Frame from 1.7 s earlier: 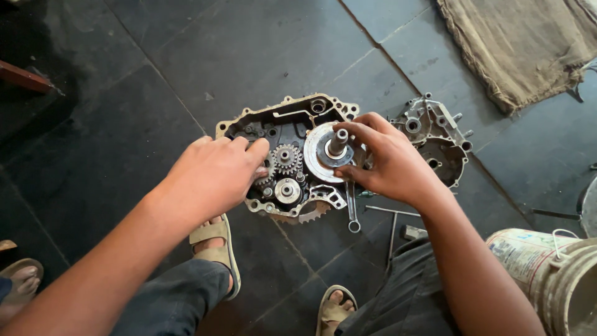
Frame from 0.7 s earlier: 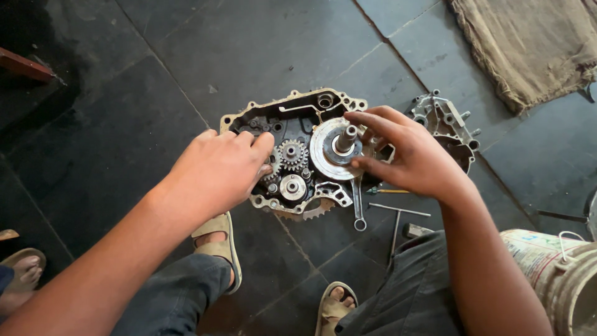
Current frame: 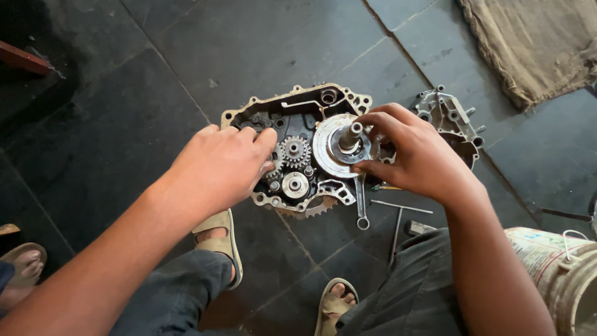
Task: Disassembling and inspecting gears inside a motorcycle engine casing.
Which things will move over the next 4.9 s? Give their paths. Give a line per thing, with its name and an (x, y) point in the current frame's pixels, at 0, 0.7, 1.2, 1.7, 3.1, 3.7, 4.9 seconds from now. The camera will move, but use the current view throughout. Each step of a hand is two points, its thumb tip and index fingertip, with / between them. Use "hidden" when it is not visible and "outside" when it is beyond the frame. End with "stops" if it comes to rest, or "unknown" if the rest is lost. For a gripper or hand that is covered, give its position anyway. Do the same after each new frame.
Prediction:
dark flat ring washer: (346, 146) (348, 145) (348, 144) (348, 143) (424, 97) (430, 100) (349, 140)
right hand: (359, 169)/(358, 123) (345, 171)/(353, 117) (349, 169)/(345, 117) (344, 174)/(349, 102) (434, 121)/(394, 101) (475, 107)/(394, 94) (347, 168)/(349, 113)

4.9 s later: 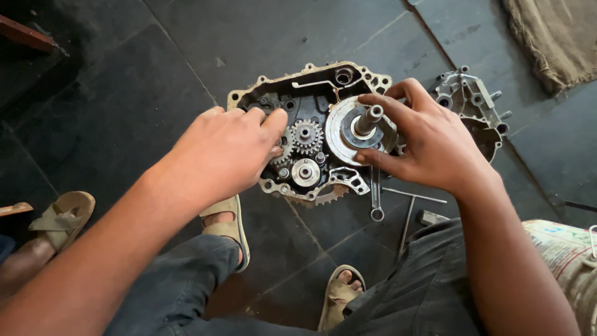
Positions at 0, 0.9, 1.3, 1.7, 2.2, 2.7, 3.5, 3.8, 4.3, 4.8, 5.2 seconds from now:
left hand: (280, 154)/(267, 131) (279, 153)/(265, 124) (286, 146)/(260, 138) (277, 147)/(264, 140) (273, 143)/(268, 139) (281, 153)/(264, 139) (292, 152)/(270, 140) (288, 151)/(270, 140) (282, 149)/(271, 140) (294, 143)/(261, 147) (282, 147)/(266, 132)
right hand: (359, 158)/(363, 97) (369, 129)/(391, 77) (395, 142)/(396, 127) (327, 155)/(314, 128) (328, 158)/(306, 127) (330, 158)/(305, 128) (334, 158)/(309, 127) (332, 157)/(311, 125) (332, 156)/(312, 126) (325, 157)/(312, 125) (325, 156)/(312, 123)

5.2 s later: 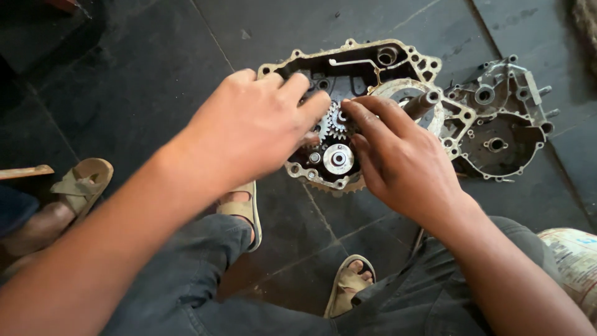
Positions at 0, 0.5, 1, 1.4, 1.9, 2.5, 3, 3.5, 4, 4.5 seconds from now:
left hand: (311, 126)/(295, 107) (298, 125)/(291, 116) (311, 125)/(293, 116) (312, 128)/(289, 114) (313, 128)/(290, 109) (323, 121)/(287, 121) (298, 116)/(292, 112) (324, 117)/(287, 121) (305, 120)/(299, 116) (311, 129)/(297, 109)

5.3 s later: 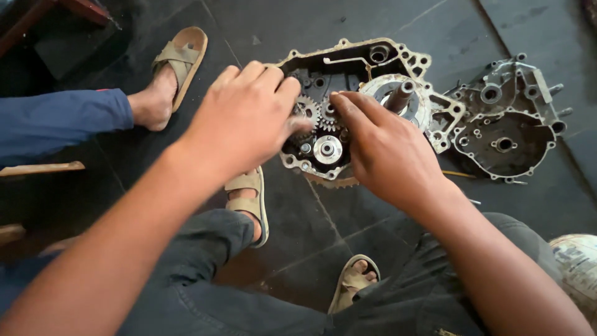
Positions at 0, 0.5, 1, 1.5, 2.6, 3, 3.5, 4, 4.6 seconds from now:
left hand: (302, 119)/(281, 101) (296, 123)/(278, 110) (304, 119)/(279, 108) (291, 123)/(275, 110) (294, 117)/(280, 107) (308, 114)/(279, 114) (287, 119)/(274, 108) (302, 120)/(278, 102) (299, 116)/(282, 107)
right hand: (354, 140)/(335, 93) (367, 133)/(343, 91) (373, 138)/(345, 91) (366, 136)/(342, 93) stops

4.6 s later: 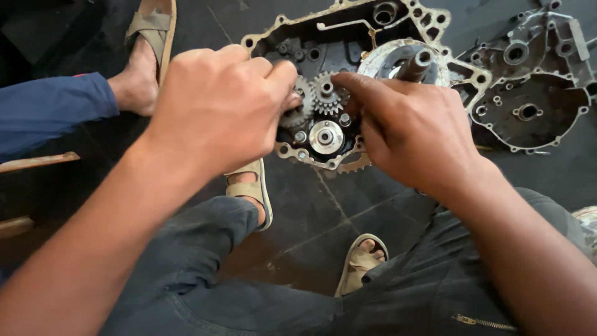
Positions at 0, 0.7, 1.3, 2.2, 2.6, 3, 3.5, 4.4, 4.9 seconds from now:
left hand: (291, 101)/(271, 93) (289, 104)/(271, 86) (298, 99)/(274, 87) (298, 107)/(284, 89) (279, 100)/(278, 92) (276, 102)/(284, 88) (288, 105)/(285, 87) (310, 88)/(270, 92) (286, 101)/(274, 87)
right hand: (369, 114)/(338, 76) (356, 105)/(343, 75) (353, 100)/(342, 70) (348, 105)/(332, 71) (355, 106)/(332, 73) (339, 105)/(326, 73) (338, 102)/(328, 77) (346, 104)/(331, 69) (362, 108)/(328, 69)

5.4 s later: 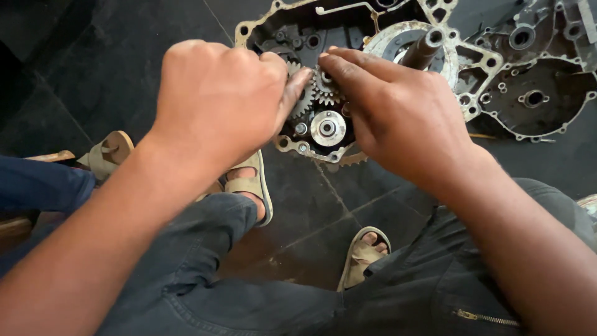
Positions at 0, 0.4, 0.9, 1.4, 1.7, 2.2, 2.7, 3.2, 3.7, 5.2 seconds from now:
left hand: (303, 84)/(260, 85) (273, 92)/(267, 75) (286, 91)/(264, 75) (305, 81)/(262, 72) (272, 83)/(263, 68) (271, 83)/(277, 72) (280, 92)/(269, 77) (295, 93)/(257, 78) (282, 94)/(267, 80) (290, 104)/(259, 87)
right hand: (350, 98)/(325, 56) (343, 98)/(322, 53) (345, 98)/(323, 54) (348, 99)/(325, 51) (346, 104)/(323, 49) (342, 92)/(322, 55) (331, 90)/(324, 61) (326, 88)/(324, 59) (334, 91)/(321, 65) (325, 97)/(319, 64)

